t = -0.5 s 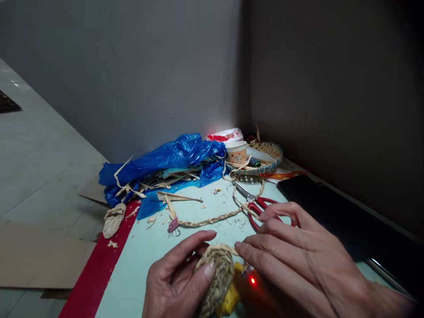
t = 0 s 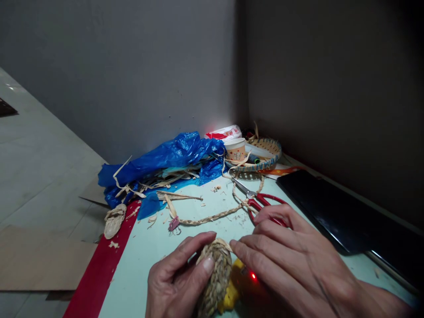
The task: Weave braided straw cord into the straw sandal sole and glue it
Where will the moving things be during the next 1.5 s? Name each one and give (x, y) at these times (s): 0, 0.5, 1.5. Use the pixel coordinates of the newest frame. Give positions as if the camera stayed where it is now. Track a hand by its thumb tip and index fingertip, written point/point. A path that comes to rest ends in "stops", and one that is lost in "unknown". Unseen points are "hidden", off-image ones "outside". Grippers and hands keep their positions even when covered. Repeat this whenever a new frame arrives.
right hand: (266, 263)/(234, 256) (227, 262)/(217, 240) (239, 258)/(210, 246)

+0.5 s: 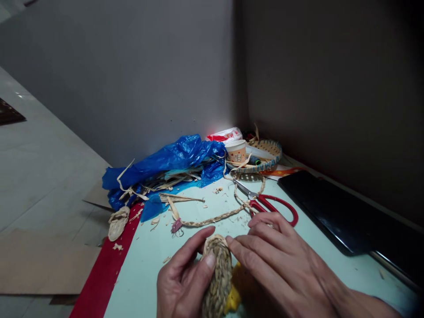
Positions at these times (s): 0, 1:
left hand: (219, 248)/(212, 231) (209, 242)/(205, 230)
right hand: (229, 262)/(219, 240) (241, 258)/(213, 246)

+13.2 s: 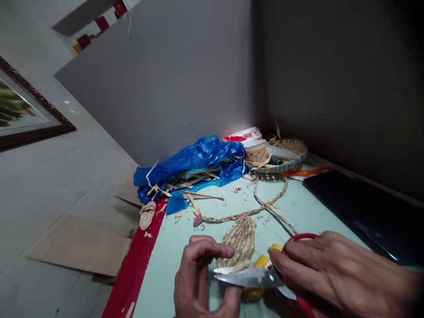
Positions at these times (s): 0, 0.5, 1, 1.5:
woven straw sandal sole: (237, 247) (226, 243) (230, 258) (243, 267)
red-handled scissors: hidden (289, 212) (292, 207) (295, 203)
left hand: (234, 275)/(222, 252) (224, 262)/(215, 244) (220, 282)/(228, 269) (230, 283)/(234, 276)

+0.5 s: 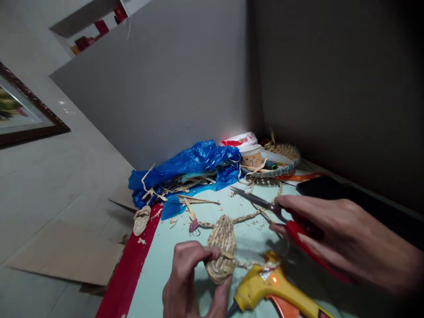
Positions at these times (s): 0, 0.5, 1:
woven straw sandal sole: (221, 249) (226, 265) (239, 274)
red-handled scissors: (284, 217) (287, 212) (290, 208)
left hand: (220, 270)/(211, 251) (215, 291)/(224, 276) (225, 291)/(230, 284)

